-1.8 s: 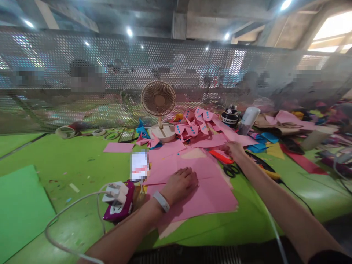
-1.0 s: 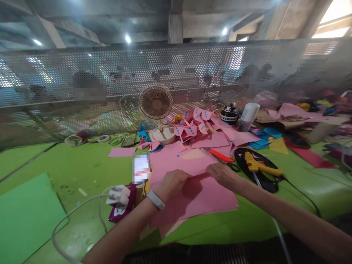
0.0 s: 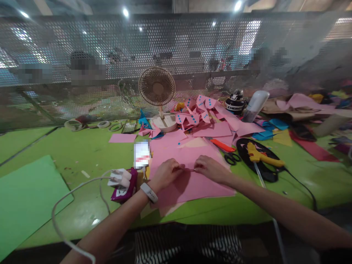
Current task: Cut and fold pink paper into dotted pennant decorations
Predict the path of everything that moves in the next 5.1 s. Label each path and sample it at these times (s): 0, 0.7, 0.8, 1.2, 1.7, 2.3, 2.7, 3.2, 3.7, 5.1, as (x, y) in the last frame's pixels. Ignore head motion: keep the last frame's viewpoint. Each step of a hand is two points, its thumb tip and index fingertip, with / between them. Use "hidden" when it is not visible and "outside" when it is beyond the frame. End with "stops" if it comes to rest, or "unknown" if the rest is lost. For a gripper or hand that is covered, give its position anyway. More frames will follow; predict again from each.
left hand: (185, 169)/(185, 171) (161, 169)/(157, 174) (160, 170)/(156, 173) (166, 172)/(169, 164) (199, 196)/(191, 167) (199, 194)/(192, 166) stops
right hand: (195, 170)/(196, 171) (195, 169)/(197, 170) (195, 169)/(197, 170) (196, 169)/(198, 171) (194, 170)/(198, 172) (194, 169)/(196, 171) (207, 168)/(208, 170) (208, 167)/(210, 170) (211, 166)/(213, 169) (203, 185)/(201, 162)

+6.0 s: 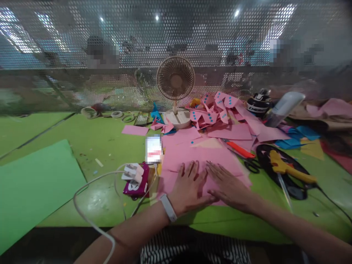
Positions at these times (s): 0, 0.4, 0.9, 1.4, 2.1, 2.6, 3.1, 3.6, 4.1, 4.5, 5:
left hand: (215, 200)/(209, 169) (209, 203)/(201, 169) (189, 196)/(180, 165) (202, 191)/(195, 163) (199, 199)/(197, 168) (184, 197)/(179, 169) (193, 175)/(194, 174) (193, 172)/(193, 173) (194, 174)/(197, 171) (192, 168)/(194, 168) (208, 186)/(206, 161)
right hand: (211, 192)/(207, 167) (210, 192)/(206, 167) (231, 190)/(229, 166) (216, 185)/(213, 162) (217, 189)/(212, 163) (234, 189)/(232, 164) (212, 173)/(206, 175) (211, 175)/(208, 173) (213, 175)/(208, 174) (211, 168)/(211, 170) (210, 166)/(211, 169)

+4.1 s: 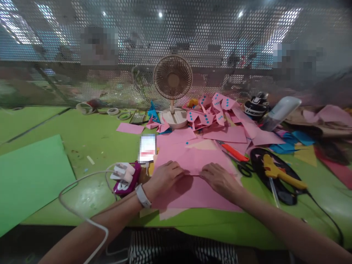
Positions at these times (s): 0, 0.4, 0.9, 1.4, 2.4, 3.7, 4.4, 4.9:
pink paper triangle with folded edge: (193, 163) (194, 160) (194, 159) (194, 159) (194, 158) (193, 156) (193, 158) (193, 160)
left hand: (185, 176)/(189, 174) (184, 170)/(186, 170) (198, 189)/(198, 163) (197, 189)/(196, 164) (198, 189)/(201, 167) (195, 187)/(199, 167) (198, 192)/(200, 169) unknown
right hand: (205, 178)/(200, 176) (203, 171)/(204, 172) (202, 169)/(204, 172) (203, 169)/(206, 171) (219, 168)/(225, 171) (200, 188)/(199, 162) (202, 189)/(199, 166) (203, 190)/(199, 167)

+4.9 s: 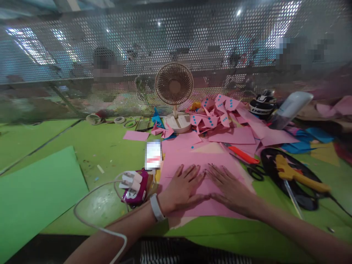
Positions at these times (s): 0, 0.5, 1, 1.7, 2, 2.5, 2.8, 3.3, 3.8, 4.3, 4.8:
right hand: (212, 196)/(206, 172) (224, 197)/(221, 171) (229, 198)/(228, 172) (228, 197)/(226, 171) (229, 198)/(225, 172) (207, 175)/(215, 179) (200, 178)/(210, 180) (219, 179)/(232, 181) (229, 171)/(239, 176) (206, 181)/(220, 184) (207, 182)/(219, 183)

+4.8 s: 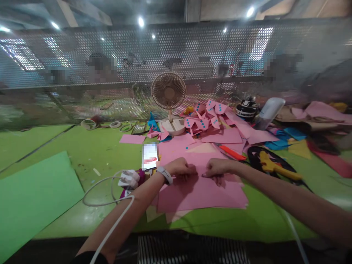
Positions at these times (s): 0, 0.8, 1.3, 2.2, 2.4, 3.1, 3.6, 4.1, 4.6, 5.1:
left hand: (199, 174)/(188, 179) (185, 179)/(173, 183) (175, 179)/(165, 183) (202, 190)/(201, 167) (201, 195)/(201, 170) (191, 176)/(196, 166) (193, 169)/(192, 180) (192, 169)/(190, 174) (187, 164)/(186, 164) (184, 163)/(176, 147)
right hand: (201, 178)/(212, 178) (201, 177)/(213, 178) (202, 178)/(213, 179) (202, 177)/(212, 178) (210, 176)/(221, 178) (218, 171)/(217, 169) (211, 175)/(216, 178) (194, 179)/(195, 181) (209, 154)/(209, 146) (207, 159)/(204, 147)

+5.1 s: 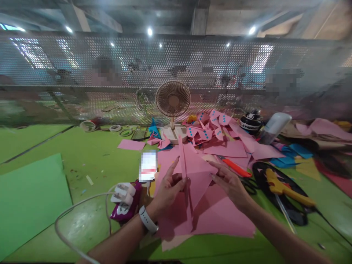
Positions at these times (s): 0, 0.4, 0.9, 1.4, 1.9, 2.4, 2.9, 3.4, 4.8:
pink paper triangle with folded edge: (196, 178) (196, 180) (196, 181) (197, 181) (196, 183) (193, 188) (197, 194) (212, 203) (200, 180)
left hand: (187, 179)/(178, 159) (189, 181)/(179, 161) (187, 181)/(180, 164) (187, 181)/(182, 165) (190, 182)/(184, 170) (186, 186)/(188, 176) (190, 189)/(190, 179) (198, 191)/(199, 178) (190, 181)/(189, 183)
right hand: (211, 175)/(208, 162) (211, 176)/(208, 162) (211, 176)/(207, 165) (212, 175)/(208, 166) (212, 176)/(208, 168) (233, 193)/(223, 189) (223, 212)/(211, 209) (214, 183)/(208, 178) (245, 182)/(245, 180)

